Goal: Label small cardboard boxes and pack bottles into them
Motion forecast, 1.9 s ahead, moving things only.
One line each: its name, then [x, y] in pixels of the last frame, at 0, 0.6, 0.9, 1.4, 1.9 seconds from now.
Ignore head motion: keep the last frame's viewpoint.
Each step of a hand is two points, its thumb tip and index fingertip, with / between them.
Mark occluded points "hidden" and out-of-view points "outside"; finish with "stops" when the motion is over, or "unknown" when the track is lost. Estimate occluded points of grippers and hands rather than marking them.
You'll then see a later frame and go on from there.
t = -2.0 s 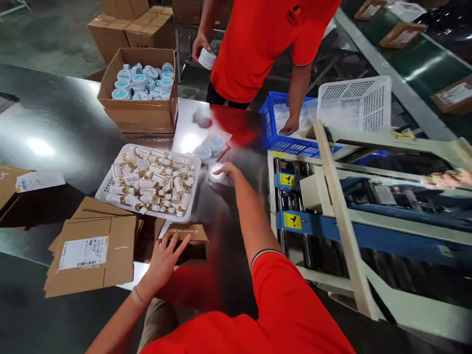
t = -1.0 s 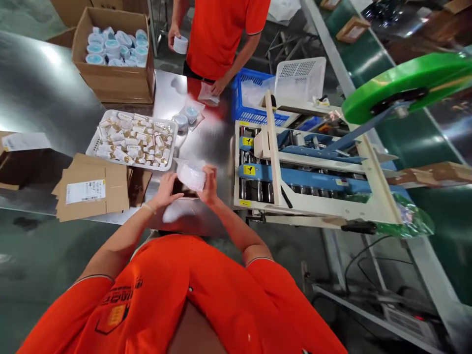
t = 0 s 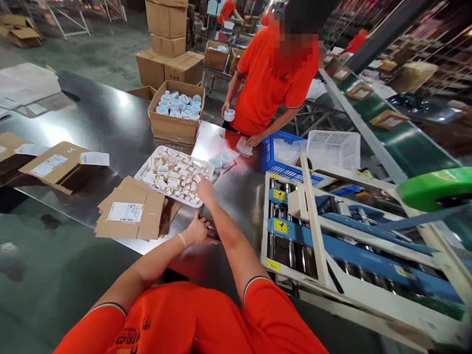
left hand: [214, 243]/[211, 235] [213, 241]/[209, 235] [212, 242]/[209, 233] [200, 221]/[203, 216] [204, 221]/[202, 215]

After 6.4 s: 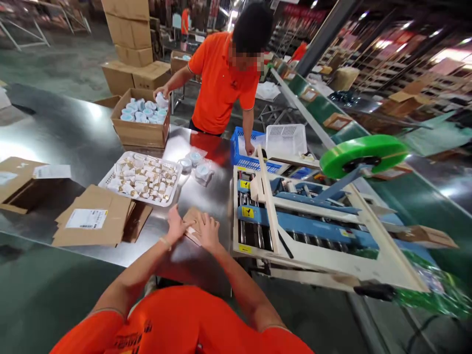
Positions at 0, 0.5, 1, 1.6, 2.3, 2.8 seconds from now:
small cardboard box: [194, 224] [175, 228] [177, 230] [181, 227] [187, 224] [192, 227]
bagged blue-lidded tubs: [204, 173] [204, 173] [193, 193] [176, 228] hidden hidden
left hand: [191, 220]/[178, 207] [172, 236]/[174, 217] [167, 242]/[174, 219] [182, 236]/[181, 222] [184, 235]/[181, 233] [198, 240]/[193, 236]
right hand: [192, 233]/[199, 215] [204, 192]/[202, 194] unknown

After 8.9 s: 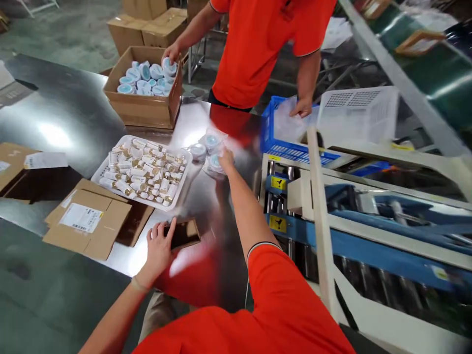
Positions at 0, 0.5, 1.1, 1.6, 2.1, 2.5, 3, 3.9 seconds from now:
small cardboard box: [184, 234] [189, 231] [189, 230] [187, 229] [181, 232] [193, 241] [192, 238] [255, 196]
bagged blue-lidded tubs: [215, 165] [205, 191] [182, 234] [185, 238] [188, 242] [191, 246] [190, 241] hidden
left hand: [174, 245]/[175, 219] [187, 245]/[177, 213] [188, 244]/[192, 233] [188, 242]/[185, 235] [185, 242]/[181, 240] [197, 258]/[196, 252] [189, 248]/[186, 225] [256, 204]/[245, 182]
right hand: [220, 158]/[221, 153] [204, 202]/[205, 188] [183, 198]/[179, 195] [190, 219]/[189, 217] unknown

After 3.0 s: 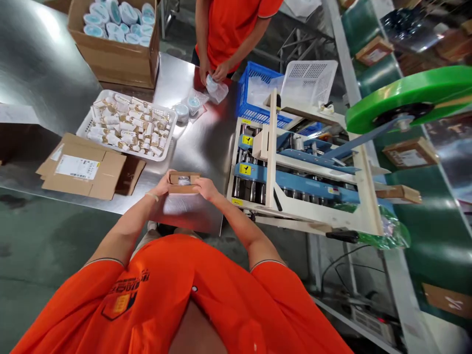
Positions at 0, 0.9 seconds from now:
small cardboard box: [184, 183] [232, 151]
left hand: [183, 187]/[178, 174] [232, 157]/[224, 140]
right hand: [193, 189]/[192, 187] [207, 192]/[209, 189]

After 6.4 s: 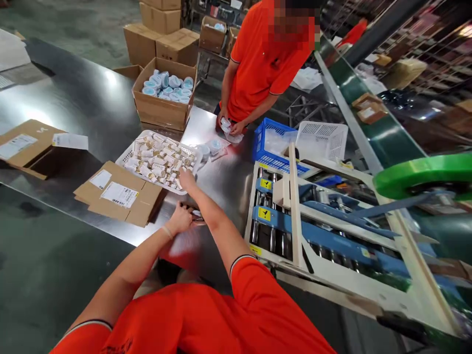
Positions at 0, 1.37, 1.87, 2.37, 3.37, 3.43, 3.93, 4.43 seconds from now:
small cardboard box: hidden [208, 219] [205, 222] [211, 221] outside outside hidden hidden
flat labelled cardboard box: [124, 196] [124, 196] [124, 196] [124, 196] [124, 196] [124, 196] [124, 196] [140, 198]
small white bottle with gold cap: [179, 174] [215, 220] hidden hidden hidden hidden hidden hidden
right hand: [181, 176]/[181, 171] [224, 218]/[221, 216] [215, 231]/[211, 235] [216, 226]/[215, 214] [265, 249]/[259, 241] [291, 260]/[286, 250] [307, 244]/[300, 238] [159, 197]/[162, 197]

